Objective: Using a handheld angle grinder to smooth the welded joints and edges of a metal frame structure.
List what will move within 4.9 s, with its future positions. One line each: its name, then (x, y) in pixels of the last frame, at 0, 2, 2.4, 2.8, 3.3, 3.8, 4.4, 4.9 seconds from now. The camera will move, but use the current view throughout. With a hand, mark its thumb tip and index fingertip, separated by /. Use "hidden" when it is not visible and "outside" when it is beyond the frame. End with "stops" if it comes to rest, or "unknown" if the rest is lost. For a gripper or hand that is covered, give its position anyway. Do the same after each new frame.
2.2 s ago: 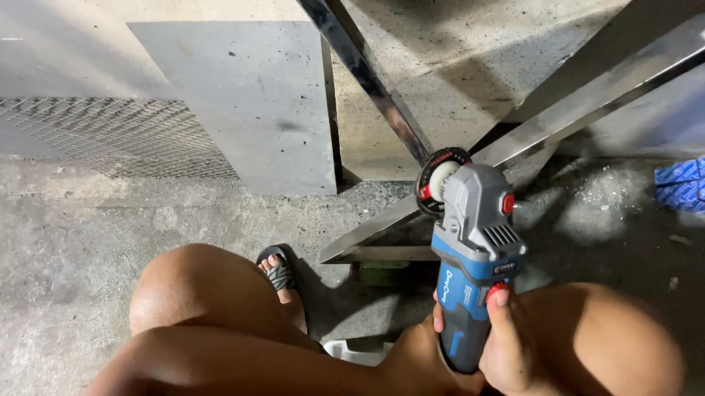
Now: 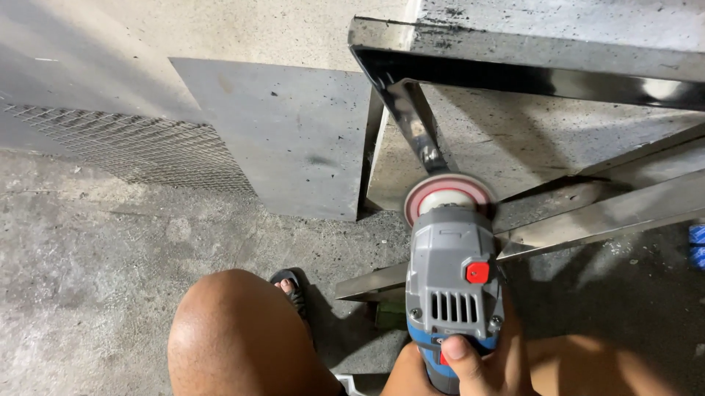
blue and gray angle grinder: (454, 288) (438, 274) (436, 268) (439, 264) (446, 274) (443, 272) (437, 265) (427, 261)
right hand: (454, 345)/(465, 269) (438, 332)/(446, 257) (435, 330)/(449, 238) (438, 325)/(445, 241) (446, 333)/(453, 256) (443, 330)/(447, 256) (435, 327)/(440, 245) (425, 325)/(436, 233)

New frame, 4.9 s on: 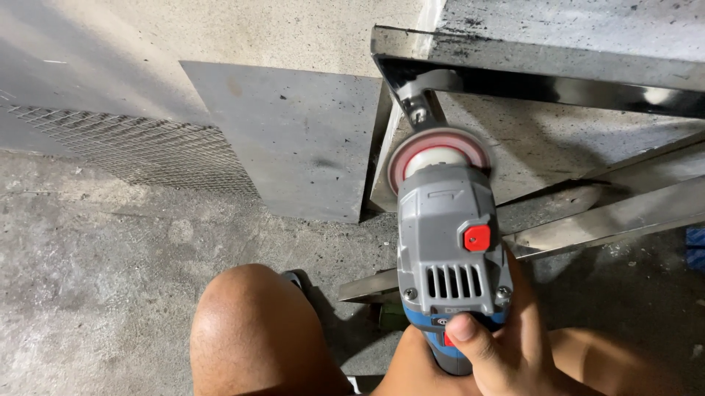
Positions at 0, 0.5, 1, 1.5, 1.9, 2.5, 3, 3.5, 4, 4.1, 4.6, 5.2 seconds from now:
blue and gray angle grinder: (452, 262) (453, 253) (459, 263) (457, 261) (454, 256) (455, 261) (457, 259) (459, 250) (461, 249) (459, 250) (463, 260) (466, 267)
left hand: (496, 368)/(487, 303) (492, 368)/(491, 306) (494, 377)/(487, 313) (491, 379)/(485, 317) (492, 369)/(488, 306) (492, 376)/(486, 310) (491, 379)/(491, 323) (487, 374)/(489, 319) (490, 375)/(490, 315) (489, 376)/(492, 319) (492, 383)/(490, 321) (490, 387)/(483, 323)
right hand: (455, 323)/(461, 235) (458, 315)/(455, 242) (464, 326)/(469, 247) (462, 322)/(461, 251) (460, 317)/(456, 244) (460, 323)/(460, 246) (460, 318)/(462, 248) (461, 314)/(458, 245) (467, 313)/(456, 250) (466, 313)/(455, 250) (469, 321)/(472, 249) (472, 326)/(471, 264)

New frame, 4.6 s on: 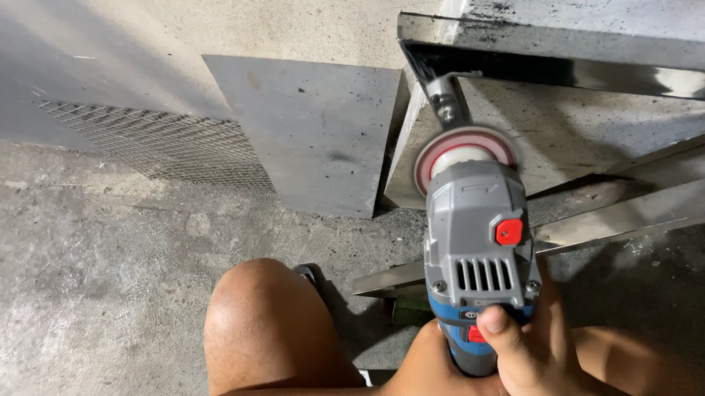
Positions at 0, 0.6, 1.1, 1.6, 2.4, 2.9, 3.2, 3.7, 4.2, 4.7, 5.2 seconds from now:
right hand: (487, 317)/(488, 245) (489, 322)/(488, 260) (492, 322)/(494, 256) (492, 318)/(490, 250) (481, 305)/(479, 235) (483, 310)/(484, 242) (487, 310)/(486, 245) (492, 320)/(486, 255) (494, 324)/(484, 269) (488, 320)/(487, 255) (478, 317)/(484, 247)

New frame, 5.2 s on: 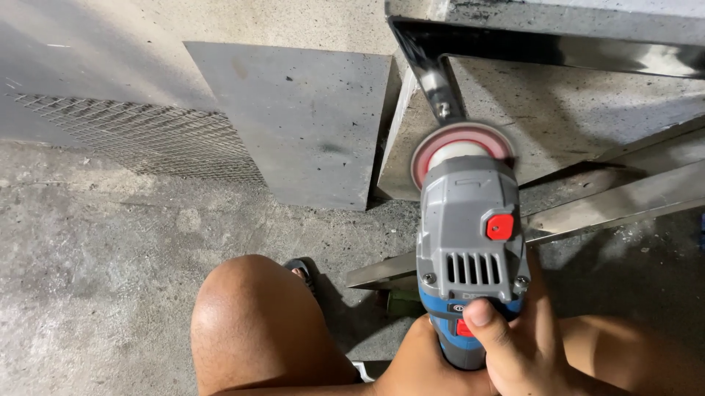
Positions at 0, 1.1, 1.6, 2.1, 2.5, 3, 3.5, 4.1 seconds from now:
blue and gray angle grinder: (471, 249) (456, 234) (459, 231) (464, 232) (463, 229) (459, 221) (463, 229) (466, 236)
left hand: (502, 372)/(502, 317) (502, 352)/(500, 294) (506, 356)/(502, 296) (505, 365)/(504, 306) (505, 362)/(499, 300) (499, 358)/(490, 293) (498, 363)/(493, 300) (498, 369)/(494, 307)
right hand: (473, 308)/(479, 238) (463, 296)/(465, 210) (464, 294)/(463, 213) (469, 295)/(468, 221) (467, 292)/(465, 221) (466, 287)/(461, 214) (468, 292)/(468, 218) (470, 297)/(470, 226)

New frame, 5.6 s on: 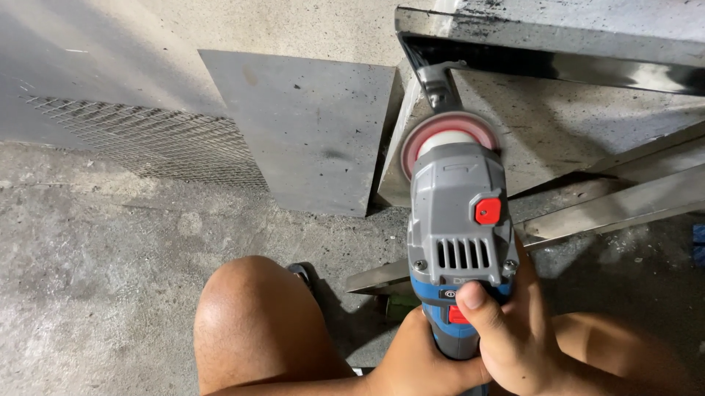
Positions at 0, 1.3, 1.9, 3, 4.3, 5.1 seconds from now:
blue and gray angle grinder: (462, 233) (464, 250) (463, 249) stops
left hand: (492, 365)/(486, 305) (490, 376)/(488, 326) (490, 374)/(485, 323) (489, 363)/(484, 316) (488, 371)/(483, 325) (488, 370)/(484, 325)

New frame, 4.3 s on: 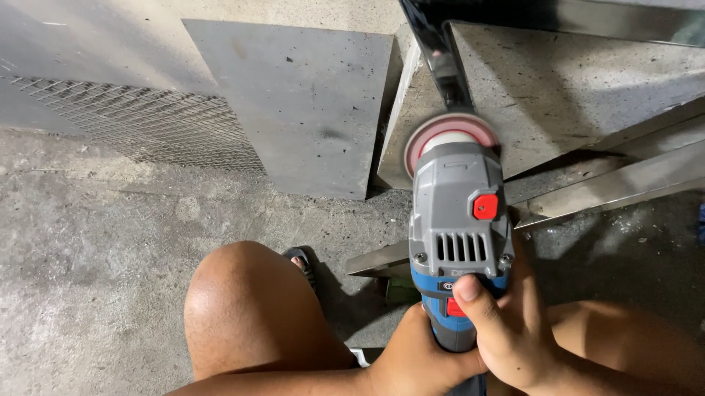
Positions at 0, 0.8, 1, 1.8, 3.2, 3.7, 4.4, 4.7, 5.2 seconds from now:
blue and gray angle grinder: (460, 231) (462, 227) (458, 226) (456, 216) (455, 223) (457, 221) (462, 230) stops

